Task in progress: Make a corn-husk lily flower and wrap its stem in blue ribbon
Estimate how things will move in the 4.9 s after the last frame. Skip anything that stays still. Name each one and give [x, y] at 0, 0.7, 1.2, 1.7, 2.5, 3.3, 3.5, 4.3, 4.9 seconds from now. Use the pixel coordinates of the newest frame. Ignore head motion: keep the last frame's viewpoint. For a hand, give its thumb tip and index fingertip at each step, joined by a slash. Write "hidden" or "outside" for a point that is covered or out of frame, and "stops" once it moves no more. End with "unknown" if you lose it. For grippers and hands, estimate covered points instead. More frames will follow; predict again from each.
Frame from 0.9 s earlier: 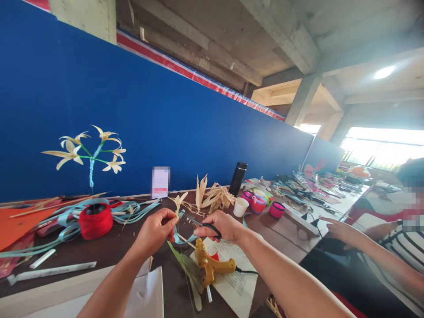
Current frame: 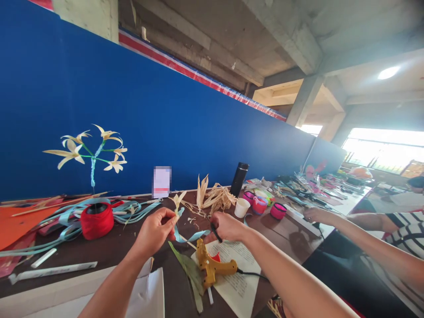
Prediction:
black-handled scissors: [215, 231] [223, 236] [221, 237] [223, 237] [237, 233] stops
light blue ribbon strip: [197, 235] [203, 234] [200, 236] [203, 235] [193, 240] [266, 229] [265, 218] [272, 225] [274, 228]
right hand: [205, 244]/[211, 233] [226, 248]/[223, 231] [226, 249]/[227, 241] [227, 252]/[229, 243] [185, 210]/[182, 212] [274, 194]/[278, 192] [299, 198]/[300, 198] [312, 210]/[310, 209] [314, 218]/[312, 218]

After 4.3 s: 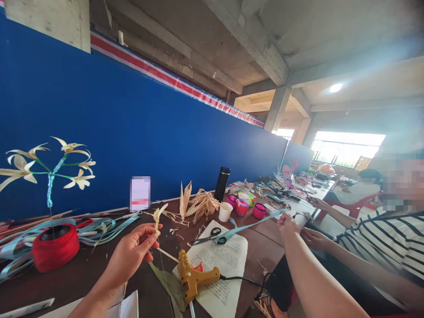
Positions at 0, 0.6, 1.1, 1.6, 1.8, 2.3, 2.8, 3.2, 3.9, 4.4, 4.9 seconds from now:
single corn-husk lily on a wire stem: [157, 218] [156, 219] [156, 218] [154, 218] [153, 217] [150, 216] [149, 217] [148, 217] [148, 217] [151, 219] [152, 218]
light blue ribbon strip: [248, 226] [251, 229] [264, 229] [309, 252] stops
left hand: [161, 233]/[159, 237] [160, 233]/[158, 237] [160, 232]/[160, 234] [158, 229]/[156, 239] [157, 229]/[156, 239] [154, 228]/[153, 236] [153, 229]/[156, 231] [152, 230]/[154, 235] [152, 232]/[152, 236] stops
right hand: [286, 207]/[284, 206] [288, 214]/[286, 214] [284, 215]/[282, 215] unknown

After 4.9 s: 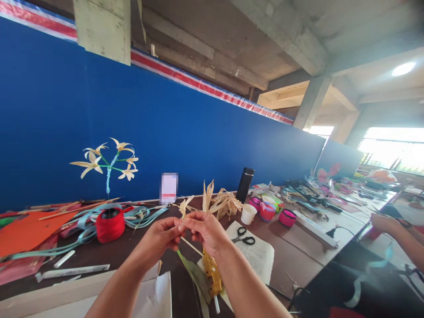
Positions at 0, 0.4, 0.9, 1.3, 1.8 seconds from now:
single corn-husk lily on a wire stem: [183, 211] [188, 204] [188, 203] stops
left hand: [185, 226]/[182, 232] [189, 228]/[189, 229] [191, 227]/[188, 232] [191, 226]/[187, 229] [183, 218]/[184, 219]
right hand: [183, 221]/[183, 223] [187, 211]/[187, 215] [187, 210]/[186, 212] [186, 210]/[186, 211] [183, 212]/[183, 214]

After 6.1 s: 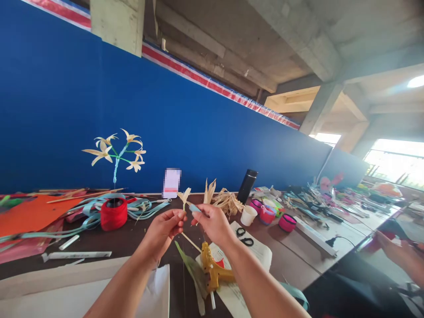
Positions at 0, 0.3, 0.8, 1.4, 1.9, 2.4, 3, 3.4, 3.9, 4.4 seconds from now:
light blue ribbon strip: [195, 209] [196, 211] [198, 213] [201, 213] [203, 213] [222, 240] [222, 239] [225, 251] [223, 250] [223, 254]
left hand: [187, 214]/[185, 217] [188, 214]/[187, 219] [190, 216]/[188, 221] [191, 216]/[189, 221] [192, 215]/[187, 217] [192, 216]/[188, 212] [187, 212]/[184, 209] [184, 210]/[182, 208] stops
right hand: [194, 212]/[190, 212] [193, 213]/[190, 217] [192, 216]/[186, 214] [191, 214]/[189, 213] [192, 215]/[190, 215] [191, 215]/[190, 214] [189, 212]/[190, 214] [195, 210]/[196, 201] [242, 275]/[235, 271] [230, 287]/[221, 269]

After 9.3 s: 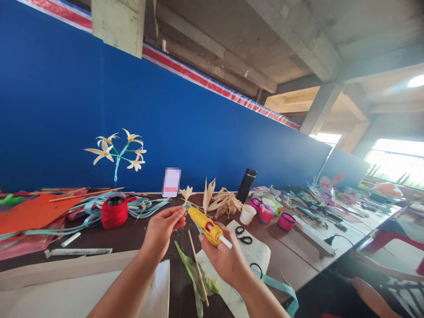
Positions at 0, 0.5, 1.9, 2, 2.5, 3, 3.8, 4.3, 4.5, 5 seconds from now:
light blue ribbon strip: [268, 280] [270, 281] [270, 281] [270, 280] [208, 247] [211, 249] [202, 246] [206, 259] [209, 265] [212, 267]
yellow hot glue gun: [207, 227] [209, 226] [212, 227] [211, 227] [216, 227] [219, 231] [207, 239] [208, 244] stops
right hand: [205, 236]/[205, 240] [207, 235]/[206, 239] [207, 236]/[207, 236] [206, 234]/[207, 236] [215, 239]/[217, 228] [223, 237]/[221, 234] [215, 246]/[210, 239] [216, 253]/[208, 243] [214, 243]/[208, 233] [199, 213]/[196, 208]

